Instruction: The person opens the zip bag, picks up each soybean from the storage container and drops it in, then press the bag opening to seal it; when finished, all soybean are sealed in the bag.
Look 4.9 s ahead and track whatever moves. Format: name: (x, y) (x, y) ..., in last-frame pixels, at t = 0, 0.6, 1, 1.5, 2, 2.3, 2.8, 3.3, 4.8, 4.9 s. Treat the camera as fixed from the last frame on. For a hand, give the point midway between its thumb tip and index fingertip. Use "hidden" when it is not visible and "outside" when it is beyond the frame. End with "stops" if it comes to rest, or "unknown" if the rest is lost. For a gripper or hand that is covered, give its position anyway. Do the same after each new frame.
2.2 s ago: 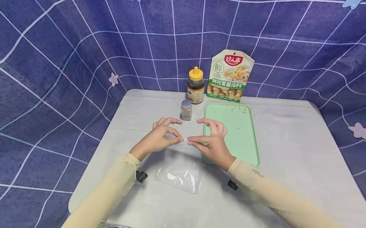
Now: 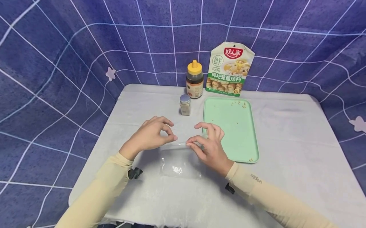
clear plastic zip bag: (181, 159) (180, 151) (184, 159) (186, 161) (189, 159) (188, 156) (187, 162) stops
left hand: (172, 139) (171, 129) (174, 137) (177, 145) (174, 141) (168, 131) (170, 136) (172, 138) stops
right hand: (183, 145) (173, 155) (177, 148) (183, 146) (197, 144) (197, 151) (199, 145) (195, 139) (254, 149) (254, 152)

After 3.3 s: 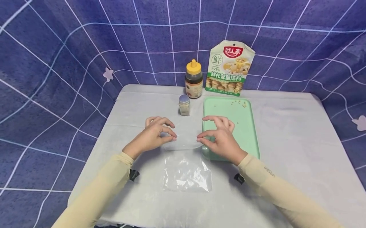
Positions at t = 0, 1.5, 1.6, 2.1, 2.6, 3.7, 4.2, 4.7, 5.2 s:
small yellow soybean: (252, 160) (252, 160) (252, 160) (252, 160) (250, 159) (194, 133) hidden hidden hidden
small yellow soybean: (228, 158) (228, 158) (228, 158) (228, 158) (228, 158) (228, 158) (228, 158) (227, 157) (203, 139)
right hand: (194, 140) (255, 150) (255, 154) (250, 158) (248, 159) (191, 134) (224, 152) (223, 157) (201, 141)

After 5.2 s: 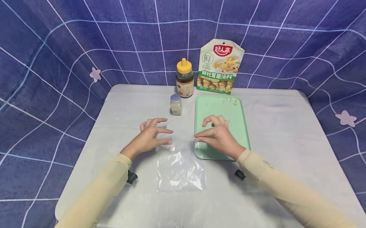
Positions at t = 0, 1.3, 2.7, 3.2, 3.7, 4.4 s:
small yellow soybean: (229, 121) (229, 121) (229, 121) (229, 121) (222, 120) (180, 131)
right hand: (193, 140) (237, 156) (212, 110) (225, 117) (220, 120) (177, 134)

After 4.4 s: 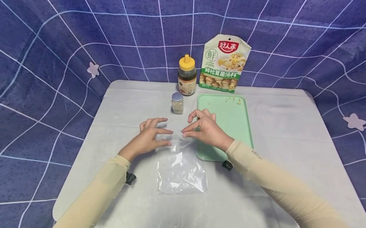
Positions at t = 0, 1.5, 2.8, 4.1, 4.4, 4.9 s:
small yellow soybean: (209, 103) (209, 103) (209, 103) (182, 117) (174, 134) hidden
right hand: (179, 135) (201, 119) (213, 101) (180, 119) (172, 135) (226, 101)

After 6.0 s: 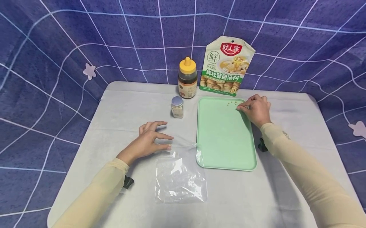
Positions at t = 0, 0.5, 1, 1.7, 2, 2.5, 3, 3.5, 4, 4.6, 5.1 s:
small yellow soybean: (237, 109) (205, 122) (185, 134) hidden hidden hidden hidden hidden hidden hidden hidden
small yellow soybean: hidden hidden (236, 113) (236, 113) (235, 112) (214, 119) (177, 146) hidden hidden hidden hidden
small yellow soybean: hidden hidden hidden hidden hidden hidden hidden hidden (236, 105) (234, 106) (181, 140)
right hand: (235, 107) (202, 123) (182, 134) (234, 110) (232, 111) (211, 120) (174, 145) (229, 106) (234, 106) (231, 107) (179, 141)

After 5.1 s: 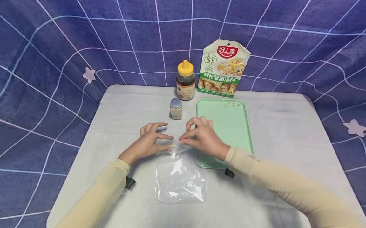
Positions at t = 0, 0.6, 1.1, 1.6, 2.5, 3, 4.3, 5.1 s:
small yellow soybean: (225, 106) (225, 106) (225, 106) (216, 106) hidden hidden hidden hidden
small yellow soybean: hidden hidden hidden hidden hidden (239, 105) (236, 103) (209, 115)
right hand: (178, 141) (215, 104) (222, 105) (212, 108) (209, 112) (239, 101) (233, 104) (206, 117)

